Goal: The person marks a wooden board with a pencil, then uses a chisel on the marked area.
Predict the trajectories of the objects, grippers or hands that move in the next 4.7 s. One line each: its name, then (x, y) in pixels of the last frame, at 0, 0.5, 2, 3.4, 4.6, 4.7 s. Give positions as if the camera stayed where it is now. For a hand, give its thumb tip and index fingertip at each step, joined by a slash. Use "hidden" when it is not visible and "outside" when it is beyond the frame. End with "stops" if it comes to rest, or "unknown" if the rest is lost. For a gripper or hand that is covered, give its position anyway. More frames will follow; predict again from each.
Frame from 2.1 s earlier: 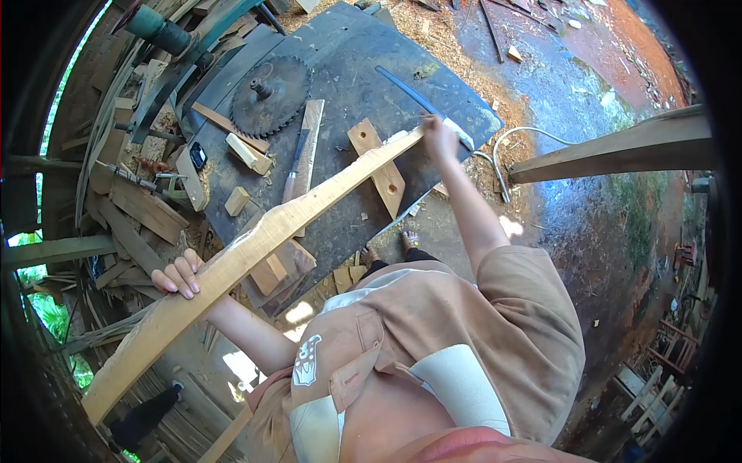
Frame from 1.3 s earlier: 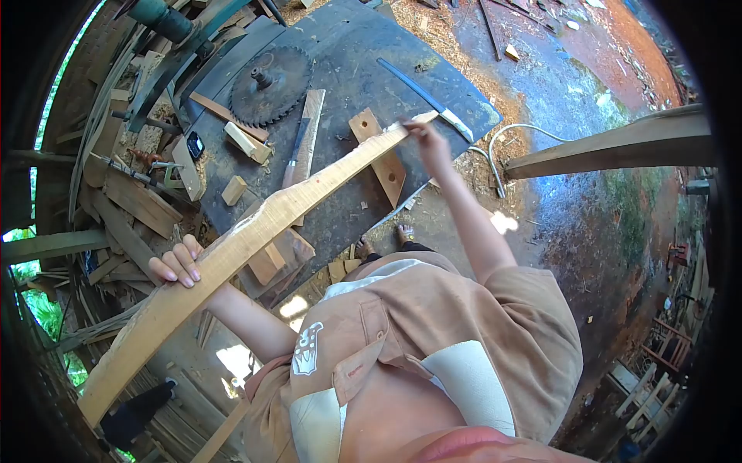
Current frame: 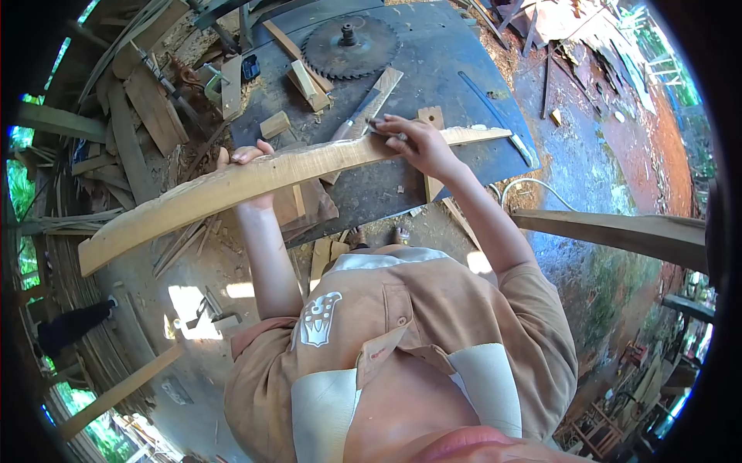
long wooden board: (299, 166) (261, 179) (308, 145) (344, 136) (314, 137) (302, 143)
folded brown sandpaper: (380, 127) (368, 123) (407, 107) (470, 106) (463, 104) (465, 101)
left hand: (217, 150)/(232, 163) (171, 169)/(193, 173) (160, 206)/(163, 182) (175, 210)/(172, 176) (164, 211)/(164, 154) (154, 211)/(167, 149)
right hand: (390, 141)/(386, 124) (358, 161)/(358, 131) (404, 124)/(398, 114) (469, 107)/(468, 110) (462, 101)/(464, 106) (463, 97)/(464, 103)

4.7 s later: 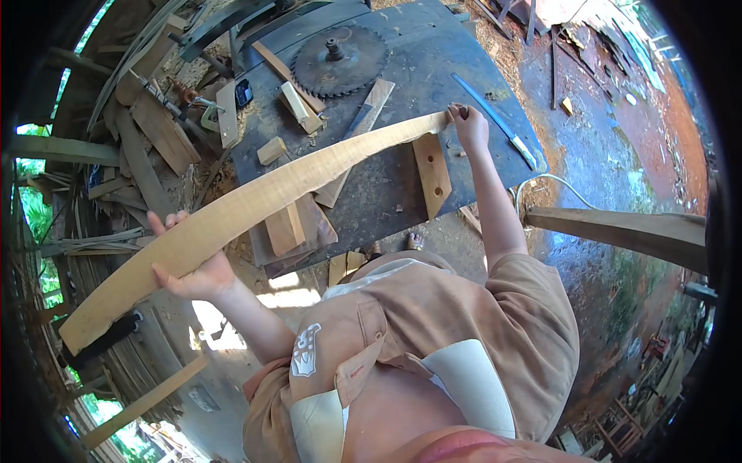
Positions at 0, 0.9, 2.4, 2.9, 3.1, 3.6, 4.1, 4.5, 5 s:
long wooden board: (278, 189) (265, 201) (293, 184) (290, 183) (293, 180) (294, 181) (300, 178) (301, 179) (294, 182)
folded brown sandpaper: (458, 110) (415, 121) (443, 120) (465, 123) (451, 126) (467, 126) (463, 123) (449, 123) (465, 122)
left hand: (152, 273)/(155, 214) (163, 276)/(177, 236) (149, 268)/(167, 234) (146, 264)/(164, 231) (141, 266)/(160, 231) (139, 271)/(157, 235) stops
right hand: (455, 106)/(457, 112) (410, 133)/(409, 122) (437, 126)/(440, 121) (462, 126)/(462, 124) (449, 130)/(451, 128) (466, 127)/(466, 128) (465, 123)/(465, 124) (451, 128)/(450, 126) (464, 123)/(465, 124)

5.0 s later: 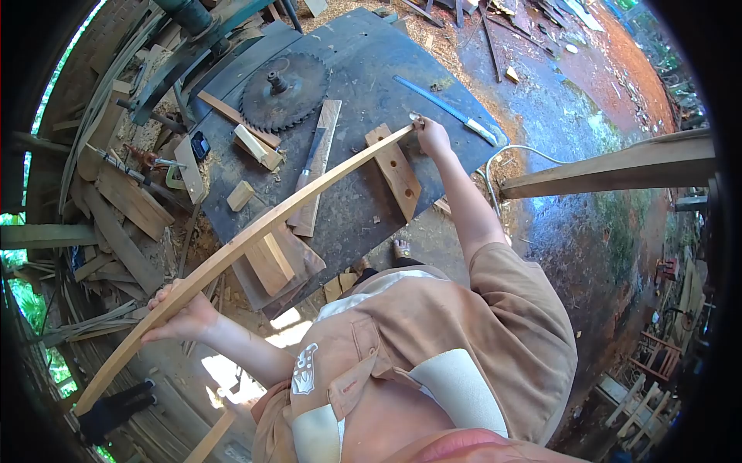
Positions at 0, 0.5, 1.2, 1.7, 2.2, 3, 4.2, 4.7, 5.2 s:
long wooden board: (269, 221) (262, 223) (252, 230) (254, 231) (259, 235) (270, 232) (274, 227) (278, 225) (282, 222)
folded brown sandpaper: (416, 119) (351, 147) (392, 132) (395, 129) (353, 152) (369, 143) (378, 138) (396, 132) (411, 123)
left hand: (144, 344)/(152, 306) (142, 340)/(151, 303) (146, 338)/(154, 297) (148, 342)/(157, 298) (152, 350)/(160, 308) (152, 359)/(162, 312) stops
right hand: (416, 121)/(417, 122) (350, 165)/(345, 158) (390, 137)/(394, 135) (391, 133)/(395, 123) (359, 156)/(358, 154) (373, 151)/(372, 145) (378, 153)/(378, 146) (394, 145)/(392, 139) (412, 128)/(410, 131)

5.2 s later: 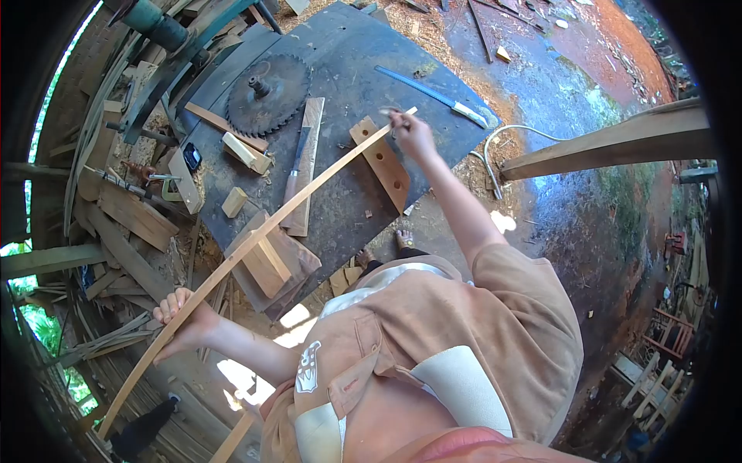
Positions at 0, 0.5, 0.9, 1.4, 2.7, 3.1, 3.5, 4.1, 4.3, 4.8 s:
long wooden board: (267, 227) (276, 216) (277, 216) (275, 217) (255, 224) (254, 230) (256, 234) (261, 228) stops
folded brown sandpaper: (393, 113) (409, 104) (402, 107) (380, 119) (347, 142) (375, 122) (383, 119) (378, 129) (407, 115) (415, 116)
left hand: (155, 366)/(161, 320) (152, 369)/(156, 319) (152, 371)/(156, 321) (154, 371)/(154, 319) (153, 330)/(147, 280) (157, 313)/(150, 288) (162, 318)/(153, 290) (152, 325)/(143, 302) (154, 322)/(145, 299) (159, 318)/(151, 296)
right hand: (393, 119)/(392, 121) (410, 108)/(410, 110) (401, 112)/(402, 112) (378, 130)/(376, 127) (348, 156)/(345, 147) (375, 132)/(376, 128) (378, 134)/(379, 130) (374, 141)/(374, 135) (409, 122)/(409, 120) (417, 122)/(419, 120)

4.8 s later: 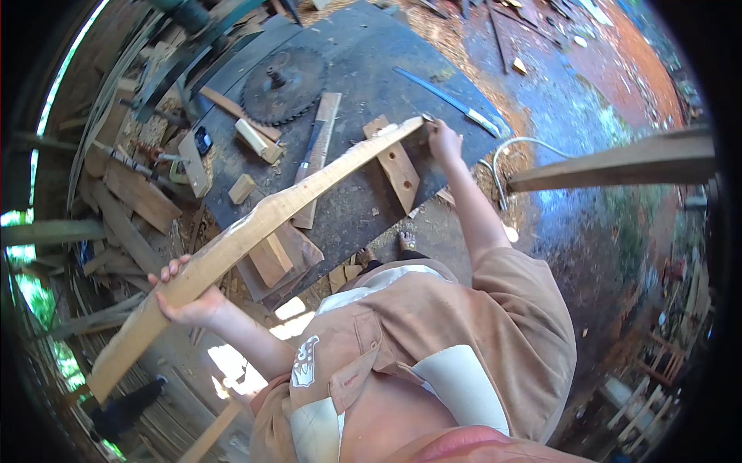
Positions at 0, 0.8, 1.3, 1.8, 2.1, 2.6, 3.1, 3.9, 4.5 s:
long wooden board: (269, 215) (264, 215) (260, 236) (276, 226) (275, 226) (261, 240) (253, 246) (250, 239) (237, 248)
folded brown sandpaper: (429, 119) (422, 147) (339, 149) (337, 159) (336, 159) (336, 159) (276, 209) (223, 250) (222, 258)
left hand: (157, 296)/(152, 273) (217, 243)/(228, 229) (231, 253)/(254, 243) (222, 285)/(248, 282) (207, 336)/(211, 305) (182, 325)/(185, 296) (177, 311)/(186, 299) (150, 323)/(157, 317) (138, 338)/(143, 330)
right hand: (431, 126)/(433, 123) (428, 129)/(426, 130) (337, 159)/(333, 147) (332, 174)/(330, 161) (331, 175)/(329, 162) (332, 176)/(330, 163) (276, 223)/(272, 216) (236, 266)/(222, 261) (238, 272)/(224, 271)

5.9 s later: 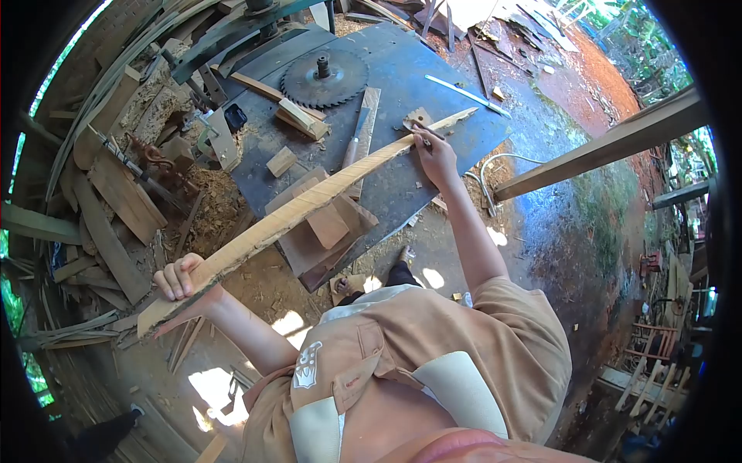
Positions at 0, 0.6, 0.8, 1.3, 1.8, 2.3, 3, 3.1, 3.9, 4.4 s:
long wooden board: (330, 188) (333, 192) (330, 206) (327, 201) (330, 198) (333, 186) (327, 193) (327, 193) (319, 138) (325, 141)
folded brown sandpaper: (424, 131) (323, 181) (405, 141) (409, 136) (426, 134) (420, 146) (405, 189) (400, 189) (434, 197) (433, 196)
left hand: (154, 335)/(169, 295) (164, 290)/(179, 297) (164, 298)/(183, 300) (164, 286)/(179, 291) (163, 284)/(178, 289) (175, 281)/(184, 250) (160, 294)/(161, 289) (180, 275)/(161, 265) (264, 257)/(251, 250) (255, 238)/(242, 226)
right hand: (418, 136)/(418, 131) (338, 202)/(326, 191) (391, 155)/(391, 153) (394, 154)/(390, 151) (420, 143)/(419, 139) (418, 154)/(419, 151) (415, 170)/(413, 172) (409, 171)/(407, 172) (447, 180)/(444, 183) (443, 181)/(441, 182)

